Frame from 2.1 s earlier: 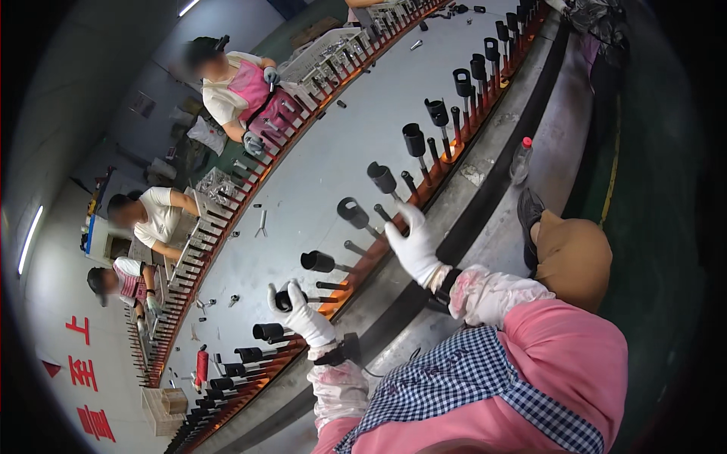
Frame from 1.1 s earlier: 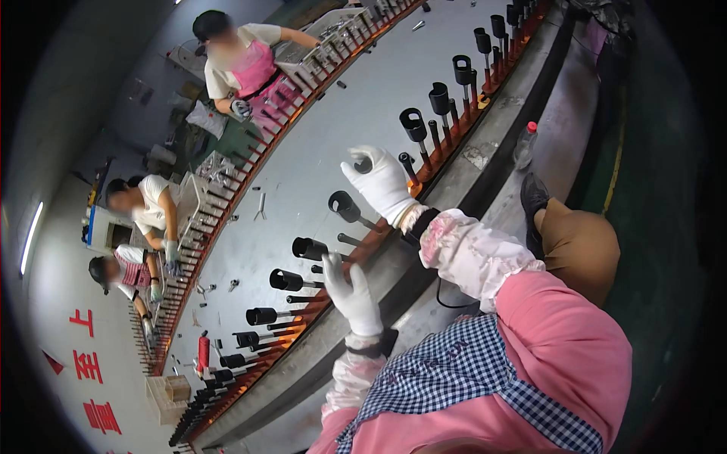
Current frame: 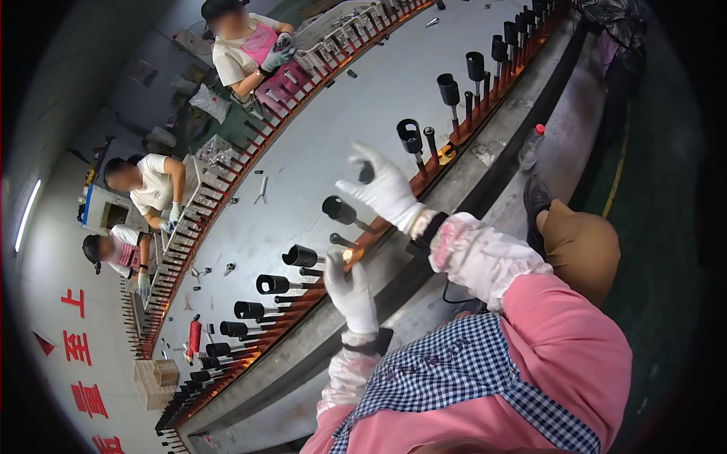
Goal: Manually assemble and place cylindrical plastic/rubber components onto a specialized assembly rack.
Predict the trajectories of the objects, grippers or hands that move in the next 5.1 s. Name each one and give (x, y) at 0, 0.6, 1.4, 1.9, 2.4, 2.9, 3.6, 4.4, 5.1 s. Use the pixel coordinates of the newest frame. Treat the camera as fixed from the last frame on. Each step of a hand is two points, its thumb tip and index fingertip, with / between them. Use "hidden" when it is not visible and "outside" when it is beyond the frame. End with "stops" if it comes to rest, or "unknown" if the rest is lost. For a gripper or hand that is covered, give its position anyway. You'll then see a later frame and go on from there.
black plastic cylinder: (410, 135) (410, 135) (291, 269) (264, 303) hidden hidden hidden hidden hidden
black plastic cylinder: hidden (474, 74) (474, 74) (379, 168) (333, 226) (333, 226) hidden hidden hidden
black plastic cylinder: hidden hidden (448, 97) (448, 97) (448, 97) (320, 223) (278, 291) hidden hidden
black plastic cylinder: hidden hidden hidden (448, 100) (400, 134) (359, 181) (305, 257) hidden hidden
black plastic cylinder: hidden hidden hidden hidden hidden (432, 115) (365, 177) (305, 262) hidden
black plastic cylinder: hidden hidden hidden hidden hidden hidden (409, 141) (334, 214) (289, 279)
black plastic cylinder: hidden hidden hidden hidden hidden hidden (449, 100) (380, 169) (325, 233)
left hand: (358, 268)/(327, 255) (370, 270)/(341, 258) (310, 258)/(286, 255) (352, 233)/(310, 225) (384, 266)/(352, 253) (336, 209)/(322, 208) (355, 250)/(316, 237) (347, 198)/(326, 194) (369, 294)/(348, 283)
right hand: (342, 187)/(354, 147) (386, 125)/(406, 98) (373, 232)/(373, 215) (358, 177)/(370, 161) (377, 137)/(391, 119) (339, 187)/(349, 170) (347, 185)/(355, 154) (360, 171)/(370, 154) (396, 193)/(414, 166)

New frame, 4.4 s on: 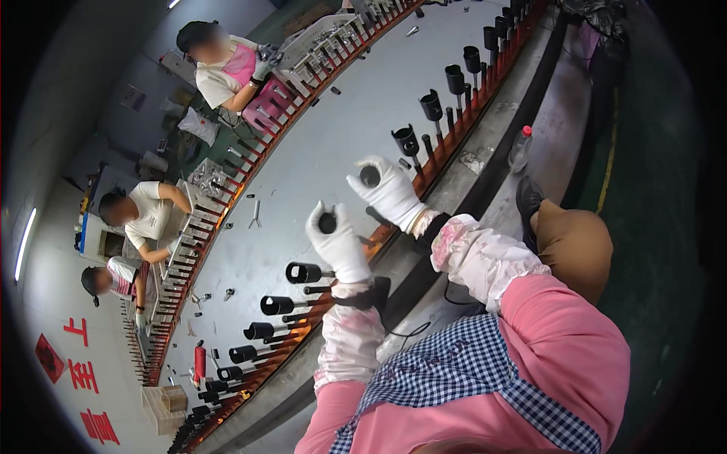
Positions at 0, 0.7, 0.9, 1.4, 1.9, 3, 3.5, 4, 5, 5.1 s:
black plastic cylinder: (327, 224) (288, 291) hidden hidden hidden hidden hidden hidden hidden hidden
black plastic cylinder: (370, 176) (321, 243) hidden hidden hidden hidden hidden hidden hidden hidden
black plastic cylinder: hidden hidden (409, 135) (409, 135) (328, 237) hidden hidden hidden hidden hidden
black plastic cylinder: hidden hidden (437, 105) (437, 105) (366, 197) hidden hidden hidden hidden hidden
black plastic cylinder: hidden hidden hidden hidden hidden (267, 234) (254, 273) (235, 287) hidden hidden
black plastic cylinder: hidden hidden hidden hidden hidden (284, 200) (228, 234) (228, 234) hidden hidden
left hand: (339, 207)/(319, 204) (369, 302)/(347, 292) (361, 264)/(324, 253) (376, 283)/(348, 272) (343, 219)/(326, 217) (312, 194)/(290, 195) (297, 261)/(280, 254) (328, 167)/(275, 166) (367, 97)/(346, 97) (365, 101)/(344, 102)
right hand: (350, 179)/(360, 161) (388, 199)/(404, 170) (345, 178)/(356, 149) (394, 157)/(414, 125) (343, 196)/(358, 193) (325, 172)/(331, 161) (344, 236)/(340, 214) (326, 131)/(331, 97) (374, 82)/(376, 65) (377, 83)/(377, 66)

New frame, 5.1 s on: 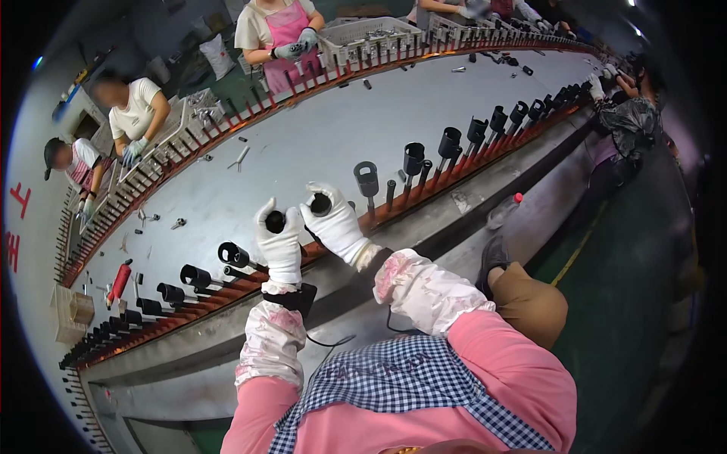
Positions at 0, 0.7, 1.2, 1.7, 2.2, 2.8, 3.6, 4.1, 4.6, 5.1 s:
black plastic cylinder: (275, 221) (263, 236) hidden hidden hidden hidden hidden hidden hidden hidden
black plastic cylinder: (319, 203) (298, 219) hidden hidden hidden hidden hidden hidden hidden hidden
black plastic cylinder: (366, 178) (340, 181) (331, 193) hidden hidden hidden hidden hidden hidden hidden
black plastic cylinder: (413, 158) (386, 167) (374, 172) hidden hidden hidden hidden hidden hidden hidden
left hand: (292, 212)/(278, 206) (354, 175)/(330, 164) (403, 215)/(373, 199) (426, 181)/(404, 169) (472, 117)/(457, 104) (496, 170)/(477, 155) (541, 136)/(525, 120) (540, 99)/(532, 94) (555, 140)/(541, 127) (556, 100)/(544, 89)
right hand: (304, 207)/(313, 191) (375, 174)/(382, 161) (439, 126)/(453, 111) (488, 138)/(499, 129) (483, 105)/(487, 100) (526, 111)/(535, 103) (545, 86)/(548, 82) (545, 83)/(545, 78) (561, 90)/(563, 85) (567, 108)/(566, 105)

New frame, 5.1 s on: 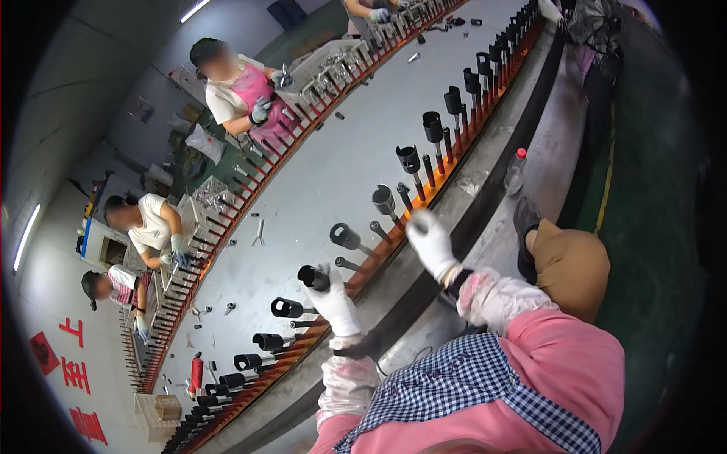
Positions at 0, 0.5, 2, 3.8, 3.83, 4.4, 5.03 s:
black plastic cylinder: hidden hidden hidden (477, 46) (475, 49) (469, 67) (466, 72)
left hand: (335, 271)/(308, 266) (379, 192)/(357, 187) (387, 154)/(372, 154) (480, 120)/(456, 113) (482, 113)/(456, 103) (453, 82)/(443, 81) (476, 61)/(455, 56)
right hand: (406, 222)/(413, 205) (381, 161)/(387, 157) (464, 129)/(467, 118) (465, 54)/(469, 47) (461, 53)/(464, 47) (467, 77)/(465, 76) (471, 50)/(470, 45)

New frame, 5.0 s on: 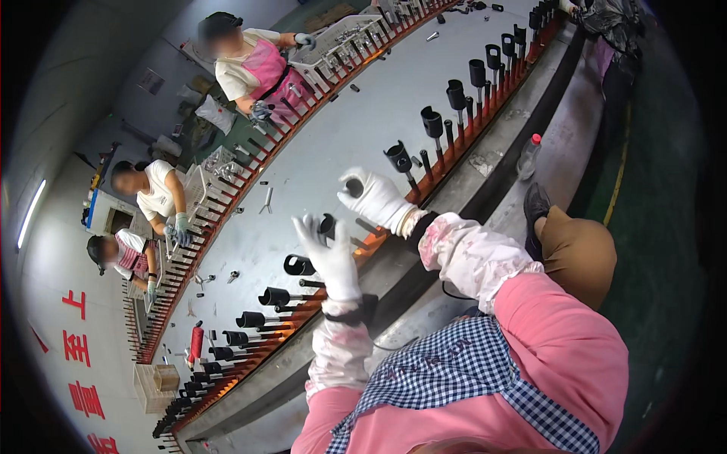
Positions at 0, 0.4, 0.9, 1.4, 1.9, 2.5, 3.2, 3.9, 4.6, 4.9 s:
black plastic cylinder: (327, 227) (316, 232) (313, 246) hidden hidden hidden hidden hidden hidden hidden
black plastic cylinder: (354, 186) (351, 203) (341, 216) hidden hidden hidden hidden hidden hidden hidden
black plastic cylinder: hidden (391, 160) (391, 160) (374, 167) (371, 178) hidden hidden hidden hidden hidden
black plastic cylinder: hidden (420, 131) (403, 135) (397, 146) (393, 151) hidden hidden hidden hidden hidden
black plastic cylinder: hidden hidden hidden (438, 103) (438, 103) (421, 121) hidden hidden hidden hidden
left hand: (337, 225)/(304, 215) (325, 222)/(310, 221) (386, 217)/(351, 208) (365, 172)/(348, 173) (438, 149)/(401, 143) (414, 132)/(393, 131) (449, 100)/(431, 101) (472, 73)/(454, 71) (498, 35)/(489, 33) (501, 53)/(489, 51)
right hand: (341, 193)/(344, 178) (345, 214)/(349, 203) (385, 144)/(393, 112) (390, 150)/(388, 141) (431, 92)/(434, 75) (461, 123)/(452, 117) (488, 92)/(484, 86) (507, 61)/(507, 57) (496, 25)/(499, 26) (522, 51)/(521, 50)

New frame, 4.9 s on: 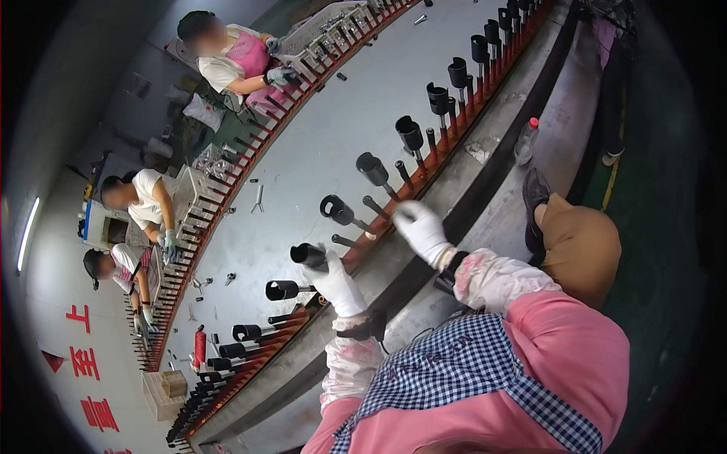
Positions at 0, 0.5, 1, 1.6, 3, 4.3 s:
black plastic cylinder: (409, 133) (392, 147) (372, 175) hidden hidden hidden
left hand: (331, 254)/(314, 250) (375, 173)/(337, 162) (408, 207)/(374, 201) (416, 112)/(390, 111) (465, 100)/(437, 88) (433, 86)/(409, 83)
right hand: (396, 214)/(399, 206) (375, 155)/(385, 144) (413, 94)/(423, 74) (414, 101)/(417, 92) (448, 48)/(453, 45) (465, 98)/(462, 93)

